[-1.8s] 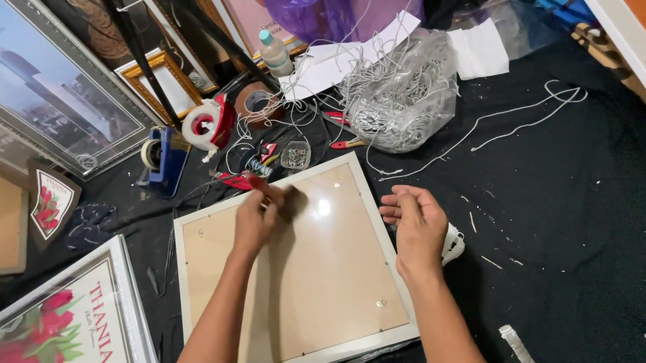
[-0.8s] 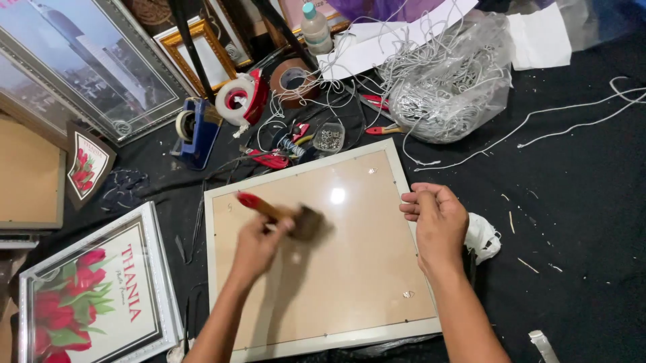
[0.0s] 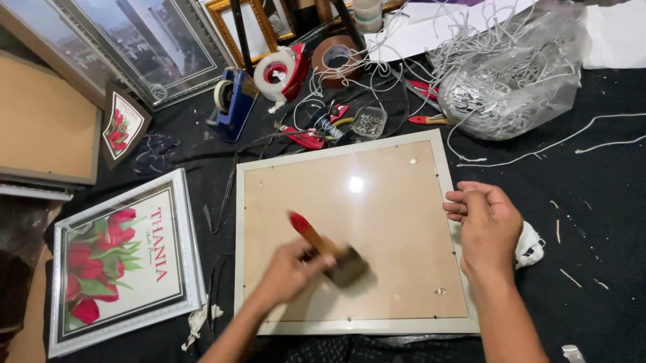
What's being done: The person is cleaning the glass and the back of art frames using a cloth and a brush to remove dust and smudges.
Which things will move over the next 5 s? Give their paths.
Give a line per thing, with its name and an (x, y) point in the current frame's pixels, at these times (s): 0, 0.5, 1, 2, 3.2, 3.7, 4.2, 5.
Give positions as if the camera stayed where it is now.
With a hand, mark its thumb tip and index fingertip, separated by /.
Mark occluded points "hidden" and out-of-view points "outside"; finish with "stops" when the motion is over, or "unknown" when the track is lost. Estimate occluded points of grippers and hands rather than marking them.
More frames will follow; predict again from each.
wooden paintbrush with red tip: (328, 251) (209, 190) (274, 280) (207, 311) (367, 228) (198, 240) (404, 194) (411, 147)
white picture frame with tulip print: (350, 234) (350, 234) (350, 234) (350, 234) (340, 240) stops
left hand: (332, 260)/(338, 251) (214, 191)/(210, 197) (277, 286)/(279, 275) (216, 304)/(203, 322) (379, 230)/(369, 235) (207, 237)/(199, 253) (419, 196)/(406, 210) (422, 146)/(406, 157)
right hand: (470, 194)/(460, 187) (468, 192)/(458, 187) (466, 192)/(456, 186) (483, 200)/(475, 191) (451, 185)/(436, 191) (402, 207)/(407, 218) (429, 216)/(434, 209) (415, 221)/(422, 213)

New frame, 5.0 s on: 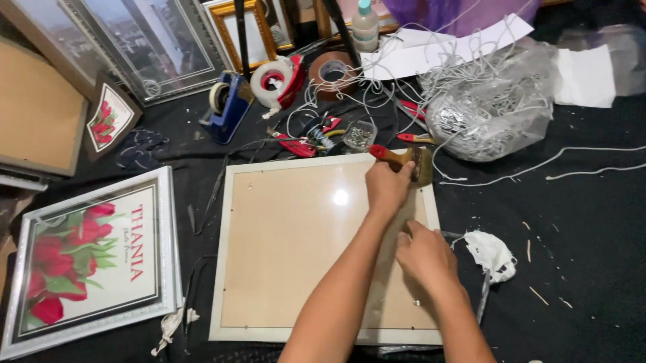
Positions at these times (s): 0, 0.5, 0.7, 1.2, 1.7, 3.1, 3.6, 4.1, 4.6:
wooden paintbrush with red tip: (403, 161) (191, 188) (283, 257) (377, 289) (465, 231) hidden (413, 230) stops
white picture frame with tulip print: (328, 248) (328, 248) (328, 248) (328, 248) (349, 244) (347, 261) (344, 248) (338, 247) (338, 250)
left hand: (413, 162)/(397, 170) (201, 189)/(190, 193) (298, 259)/(289, 260) (292, 275)/(296, 257) (230, 239)/(216, 237) (143, 235)/(204, 225) (198, 230)/(217, 216) (217, 230)/(217, 219) (223, 231)/(227, 224)
right hand: (403, 232)/(410, 226) (389, 234)/(401, 220) (332, 271)/(326, 234) (406, 269)/(397, 241) (474, 227)/(484, 223) (467, 246)/(460, 207) (432, 230)/(445, 209) (416, 233)/(427, 213) (410, 234)/(440, 222)

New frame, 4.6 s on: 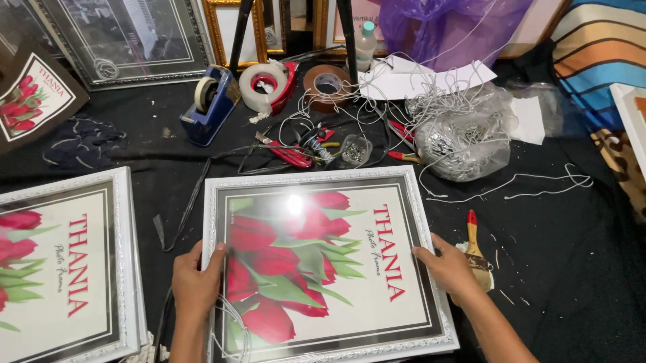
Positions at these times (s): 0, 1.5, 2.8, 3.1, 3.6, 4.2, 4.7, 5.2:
wooden paintbrush with red tip: (474, 252) (485, 276) outside (253, 329) outside (179, 298) (380, 204) (207, 195)
white picture frame with tulip print: (325, 264) (325, 248) (311, 253) (310, 252) (314, 248) (316, 249) (317, 252) (322, 255)
left hand: (219, 246)/(218, 239) (220, 246)/(209, 248) (161, 249)/(171, 241) (150, 250)/(160, 243) (163, 247)/(172, 241) (180, 238)/(182, 238) (182, 235)/(185, 236) (178, 237)/(179, 239)
right hand: (415, 247)/(434, 235) (496, 261)/(507, 262) (236, 342)/(241, 323) (353, 273)/(358, 258) (210, 291)/(215, 278) (282, 254)/(286, 245) (411, 189)/(419, 182) (276, 173)/(279, 166)

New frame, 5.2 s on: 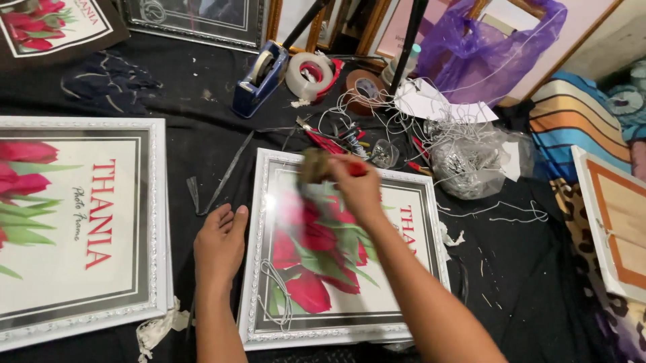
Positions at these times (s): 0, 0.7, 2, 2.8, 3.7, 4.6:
wooden paintbrush with red tip: (331, 167) (270, 153) (368, 163) (475, 299) (343, 350) (449, 250)
white picture frame with tulip print: (348, 247) (344, 254) (344, 246) (344, 252) (351, 265) (336, 256)
left hand: (245, 205)/(228, 210) (236, 206)/(219, 210) (243, 202)/(227, 205) (262, 218)/(246, 217) (220, 239)/(205, 231) (212, 204)/(216, 205)
right hand: (331, 162)/(332, 156) (260, 148)/(267, 156) (369, 154)/(372, 156) (478, 300)/(471, 292) (335, 347)/(331, 327) (444, 245)/(449, 237)

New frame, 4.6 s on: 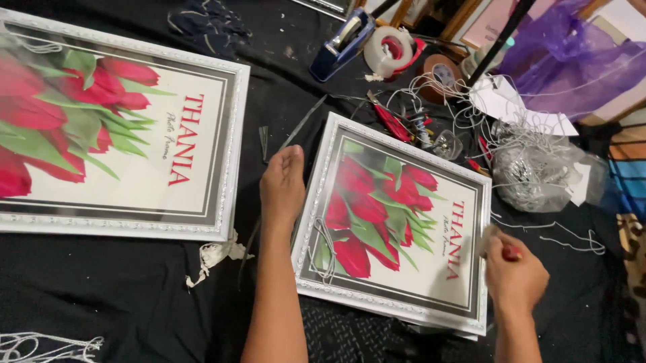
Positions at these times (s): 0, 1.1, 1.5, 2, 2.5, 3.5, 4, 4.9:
wooden paintbrush with red tip: (499, 247) (365, 143) (534, 251) (522, 324) stops
white picture frame with tulip print: (396, 220) (402, 225) (399, 229) (388, 229) (385, 227) (401, 223) (410, 210) (404, 218)
crumpled white cloth: (496, 242) (496, 242) (496, 242) (497, 242) (527, 252) (492, 183) (436, 158) (347, 255)
left hand: (297, 143)/(292, 149) (304, 160)/(305, 158) (328, 171)/(307, 166) (324, 179)/(303, 170) (322, 179)/(304, 170) (338, 170)/(320, 172) (299, 139)/(288, 157) (291, 147)/(293, 149)
right hand: (494, 241)/(500, 235) (352, 141)/(346, 137) (513, 240)/(522, 237) (494, 263)/(481, 251) (525, 249)/(533, 251) (482, 189)/(491, 182) (423, 162)/(432, 157) (299, 293)/(292, 263)

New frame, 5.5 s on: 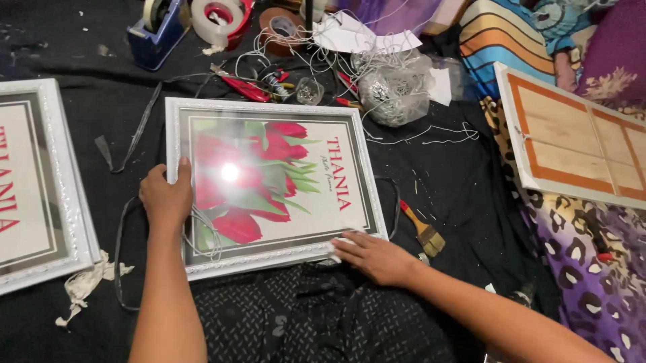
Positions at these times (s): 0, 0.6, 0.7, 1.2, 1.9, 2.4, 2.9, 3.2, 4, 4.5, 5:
white picture frame with tulip print: (275, 182) (275, 185) (275, 183) (275, 177) (262, 170) (253, 165) (261, 166) (273, 176) (321, 184) (339, 189) (350, 182)
crumpled white cloth: (339, 254) (359, 224) (350, 191) (344, 155) (271, 214) (233, 213) (235, 166) (267, 228) (361, 244) (372, 249) (373, 192)
left hand: (184, 162)/(165, 168) (183, 158)/(167, 168) (185, 155)/(170, 168) (175, 146)/(169, 167) (132, 141)/(154, 154) (117, 132)/(148, 149) (121, 130)/(149, 149) (213, 165)/(214, 152) (368, 259)/(367, 236) (379, 268)/(379, 244) (394, 221)/(375, 195)
right hand: (358, 267)/(335, 251) (362, 252)/(359, 217) (348, 222)/(349, 191) (301, 171)/(312, 146) (247, 271)/(227, 249) (211, 278)/(188, 253) (188, 201)/(183, 172) (288, 253)/(270, 223) (382, 183)/(376, 172) (394, 175)/(388, 165) (443, 162)/(428, 158)

